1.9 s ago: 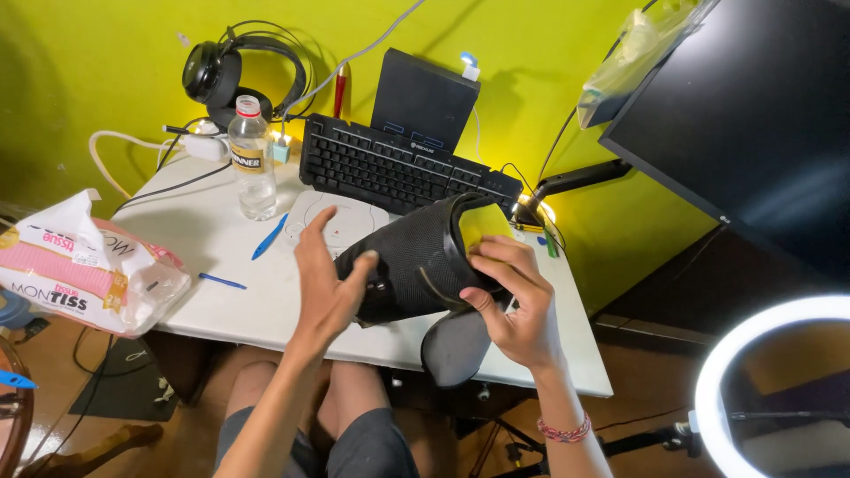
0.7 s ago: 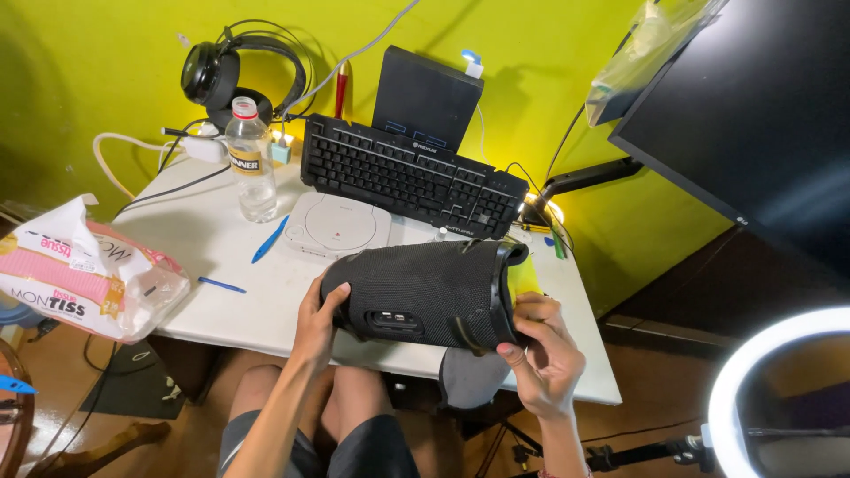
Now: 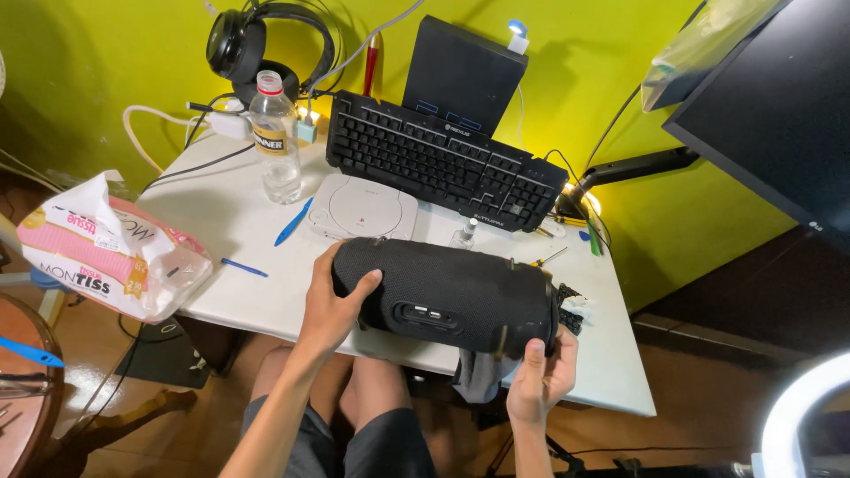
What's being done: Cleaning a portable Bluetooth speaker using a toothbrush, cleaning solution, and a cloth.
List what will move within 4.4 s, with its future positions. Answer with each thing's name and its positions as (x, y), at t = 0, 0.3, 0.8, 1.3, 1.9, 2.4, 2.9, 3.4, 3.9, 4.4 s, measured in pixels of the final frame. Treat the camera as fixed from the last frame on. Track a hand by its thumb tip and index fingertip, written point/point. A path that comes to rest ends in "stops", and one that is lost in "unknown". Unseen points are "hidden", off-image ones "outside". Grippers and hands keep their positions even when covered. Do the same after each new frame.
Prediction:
black cylindrical Bluetooth speaker: (445, 296) (449, 298) (446, 293) (409, 288) (421, 277) (408, 275) (394, 263) (390, 259) (388, 253) (380, 249)
gray and yellow microfiber cloth: (483, 374) (483, 375) (482, 371) (472, 363) (473, 356) stops
left hand: (374, 273)/(346, 241) (382, 266)/(360, 242) (361, 246)/(360, 256) (321, 256)/(324, 252) (357, 254)/(356, 243) (388, 257)/(400, 260) (383, 253)/(397, 260) (377, 250)/(394, 258) (376, 248)/(393, 255) (380, 250)/(394, 262)
right hand: (539, 341)/(544, 325) (526, 344)/(542, 332) (524, 336)/(536, 326) (487, 339)/(503, 326) (490, 306)/(522, 291) (392, 230)/(391, 196) (380, 247)/(365, 182) (368, 249)/(353, 181) (359, 238)/(351, 179) (278, 175)/(301, 131)

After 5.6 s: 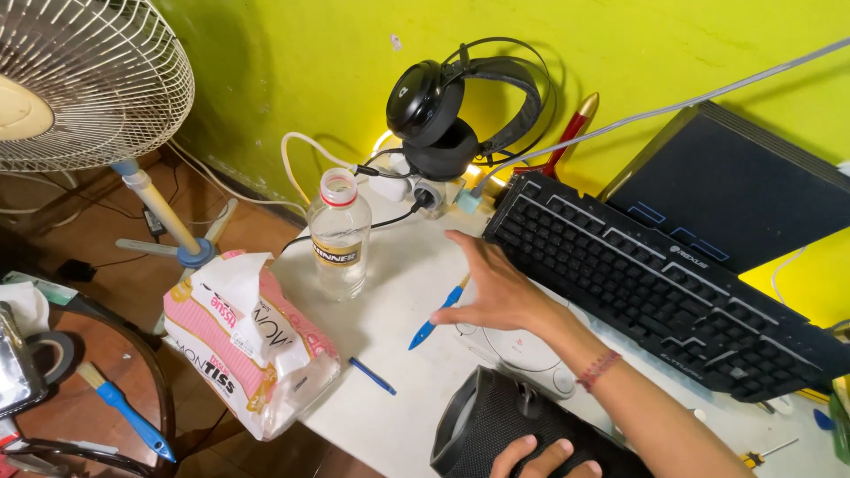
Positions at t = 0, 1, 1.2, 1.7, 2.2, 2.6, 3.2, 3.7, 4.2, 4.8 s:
black cylindrical Bluetooth speaker: (538, 441) (534, 433) (535, 436) outside outside outside outside outside outside outside
white PlayStation console: (521, 340) (445, 294) (437, 285) (430, 274) stops
small clear spray bottle: (695, 417) (695, 417) (695, 417) (695, 417) (695, 417) (695, 417) (714, 419) (740, 428) (725, 426) (725, 426)
small blue-handled brush: (436, 317) (377, 300) stops
left hand: (593, 472)/(606, 466) (581, 467)/(597, 466) (582, 460)/(594, 471) outside (588, 447)/(600, 445) (566, 425)/(556, 405) (552, 418)/(558, 403) (548, 415)/(558, 400) (515, 391)/(517, 366) (491, 421)/(493, 365)
right hand: (434, 321)/(449, 234) (426, 340)/(422, 244) (416, 334)/(412, 237) (557, 412)/(552, 318) outside/(699, 475) outside/(723, 439) (761, 417)/(748, 404) (800, 447)/(812, 420) outside outside

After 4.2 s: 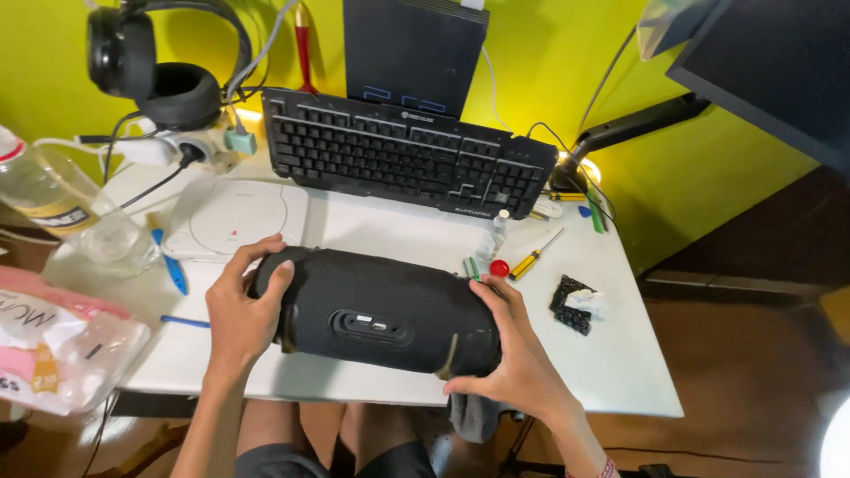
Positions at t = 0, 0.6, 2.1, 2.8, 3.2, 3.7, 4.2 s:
black cylindrical Bluetooth speaker: (381, 312) (374, 315) (345, 262) (304, 270) (341, 260) (331, 253) (336, 254)
gray and yellow microfiber cloth: (473, 413) (473, 413) (463, 328) (373, 212) (260, 177) (238, 177) (250, 190)
left hand: (284, 265)/(284, 247) (264, 294)/(265, 254) (246, 262)/(229, 247) (249, 268)/(231, 250) (255, 265)/(227, 248) (248, 267)/(226, 247) (248, 263)/(224, 245)
right hand: (442, 386)/(471, 280) (445, 380)/(495, 268) (472, 318)/(479, 274) (420, 163)/(451, 104) (290, 116)/(292, 86) (235, 167)/(238, 153) (269, 211)/(290, 176)

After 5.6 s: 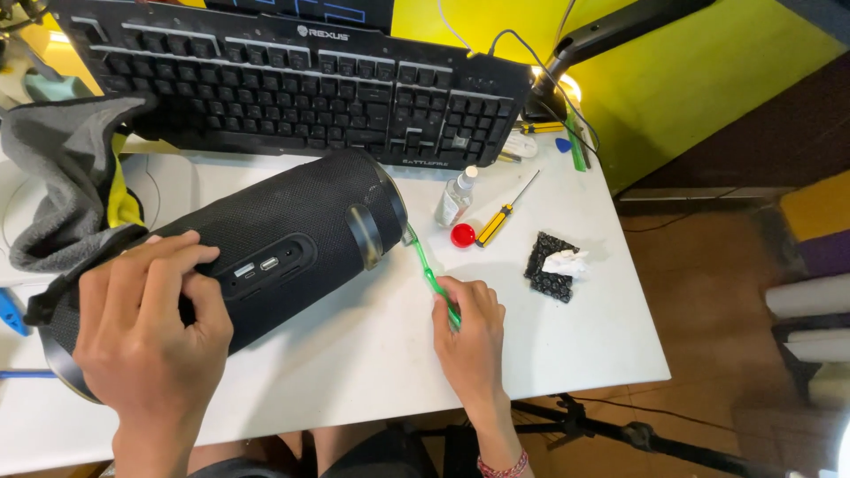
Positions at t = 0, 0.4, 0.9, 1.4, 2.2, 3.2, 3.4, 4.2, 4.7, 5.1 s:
black cylindrical Bluetooth speaker: (239, 268) (238, 265) (240, 263) (246, 265) (217, 267) (212, 275) stops
green toothbrush: (433, 280) (488, 295) (489, 286) (483, 288) (490, 283) (408, 318) (352, 340) (319, 358) (356, 329) (370, 306)
left hand: (164, 264)/(206, 253) (160, 263)/(206, 251) (160, 263)/(204, 252) (121, 283)/(177, 262) (122, 284)/(165, 264) (119, 287)/(163, 269) (124, 282)/(165, 268) (127, 276)/(164, 268) stops
right hand: (439, 300)/(435, 283) (497, 321)/(493, 303) (495, 312)/(494, 291) (488, 313)/(490, 299) (491, 313)/(497, 298) (404, 353)/(408, 325) (359, 369)/(357, 342) (329, 386)/(325, 362) (349, 366)/(351, 341) (368, 339)/(369, 313)

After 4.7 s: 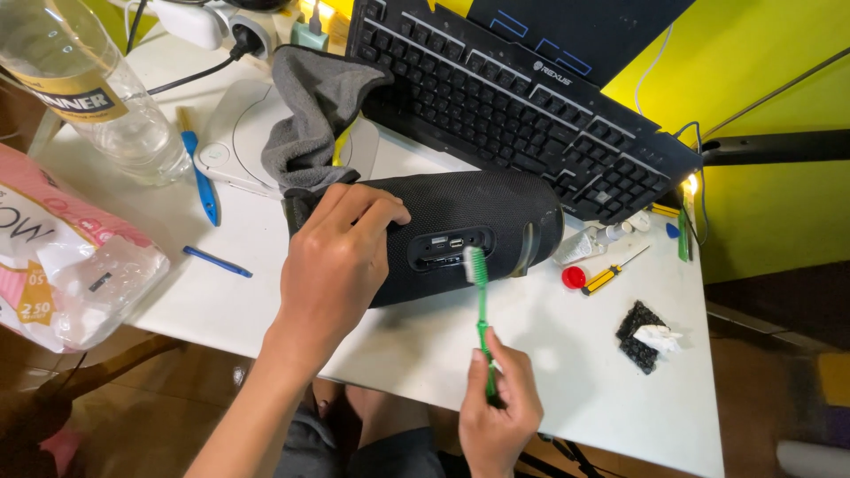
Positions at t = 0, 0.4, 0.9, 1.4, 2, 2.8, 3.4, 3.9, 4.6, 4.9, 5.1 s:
green toothbrush: (483, 325) (505, 310) (506, 306) (498, 302) (437, 315) (480, 313) (496, 310) (501, 312) (533, 309) (528, 313) (512, 319)
left hand: (362, 210)/(396, 217) (360, 209)/(398, 218) (349, 216)/(396, 215) stops
right hand: (474, 355)/(485, 334) (499, 338)/(511, 316) (499, 333)/(512, 312) (490, 333)/(500, 311) (441, 346)/(447, 322) (471, 348)/(480, 322) (492, 344)/(500, 316) (492, 348)/(503, 317) (534, 344)/(535, 313) (529, 348)/(529, 316) (521, 354)/(523, 317)

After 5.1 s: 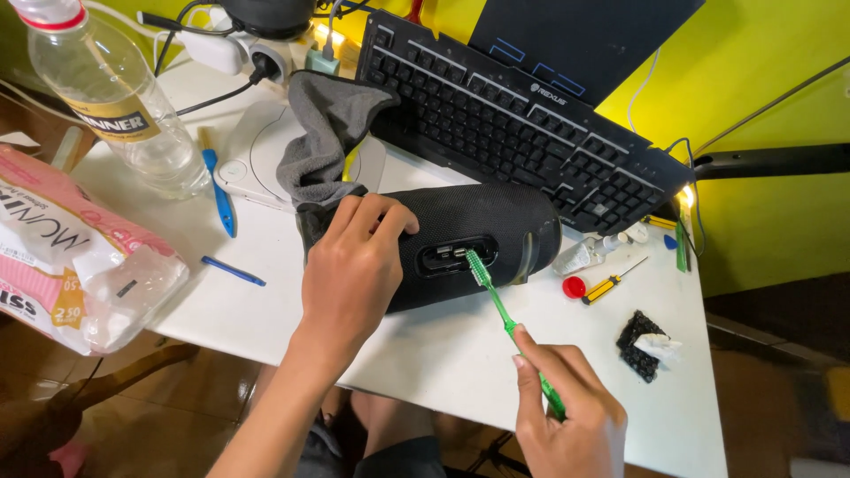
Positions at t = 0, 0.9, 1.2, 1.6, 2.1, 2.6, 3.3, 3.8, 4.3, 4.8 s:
green toothbrush: (511, 327) (508, 315) (486, 316) (486, 316) (453, 317) (466, 324) (449, 331) (464, 339) (441, 319) (480, 323)
left hand: (356, 231)/(401, 228) (356, 233)/(400, 227) (355, 232)/(401, 228) (356, 231)/(401, 227) (362, 229)/(400, 227) (358, 223)/(398, 225) (363, 222)/(399, 227) stops
right hand: (521, 360)/(521, 325) (507, 349)/(506, 318) (490, 348)/(486, 319) (488, 348)/(486, 319) (458, 349)/(457, 323) (467, 352)/(472, 326) (453, 359)/(451, 333) (471, 364)/(473, 340) (445, 346)/(445, 322) (481, 351)/(488, 327)

